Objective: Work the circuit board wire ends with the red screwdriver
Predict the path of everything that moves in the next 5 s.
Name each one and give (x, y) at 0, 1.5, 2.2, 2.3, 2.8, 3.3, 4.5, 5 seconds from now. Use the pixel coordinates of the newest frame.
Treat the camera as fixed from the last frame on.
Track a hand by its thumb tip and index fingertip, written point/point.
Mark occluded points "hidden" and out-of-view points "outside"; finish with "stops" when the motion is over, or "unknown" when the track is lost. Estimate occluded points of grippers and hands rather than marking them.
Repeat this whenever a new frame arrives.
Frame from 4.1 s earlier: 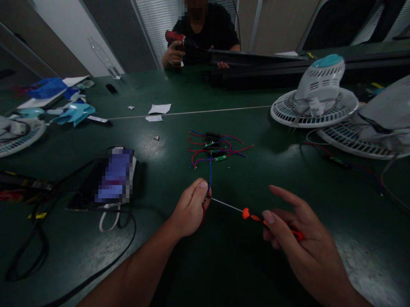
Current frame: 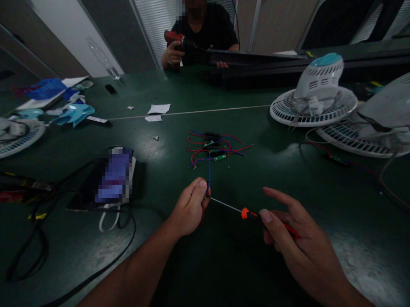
right hand: (265, 211)/(260, 191) (267, 209)/(260, 191) (263, 213)/(266, 190) (263, 213)/(265, 190) (262, 213)/(266, 189) (263, 215)/(268, 190) (267, 210)/(253, 202) (263, 216)/(259, 198)

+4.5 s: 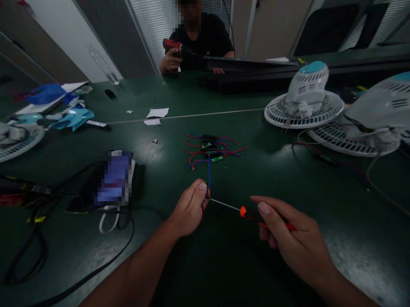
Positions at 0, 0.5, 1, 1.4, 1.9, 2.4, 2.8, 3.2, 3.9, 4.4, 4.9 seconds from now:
right hand: (260, 207)/(248, 200) (257, 212)/(254, 195) (255, 213)/(257, 193) (254, 214)/(258, 191) (263, 209)/(253, 192) (257, 210)/(257, 188) (258, 209)/(257, 188) (255, 204)/(251, 191) (260, 205)/(255, 190) (270, 196)/(256, 187) (262, 205)/(258, 190)

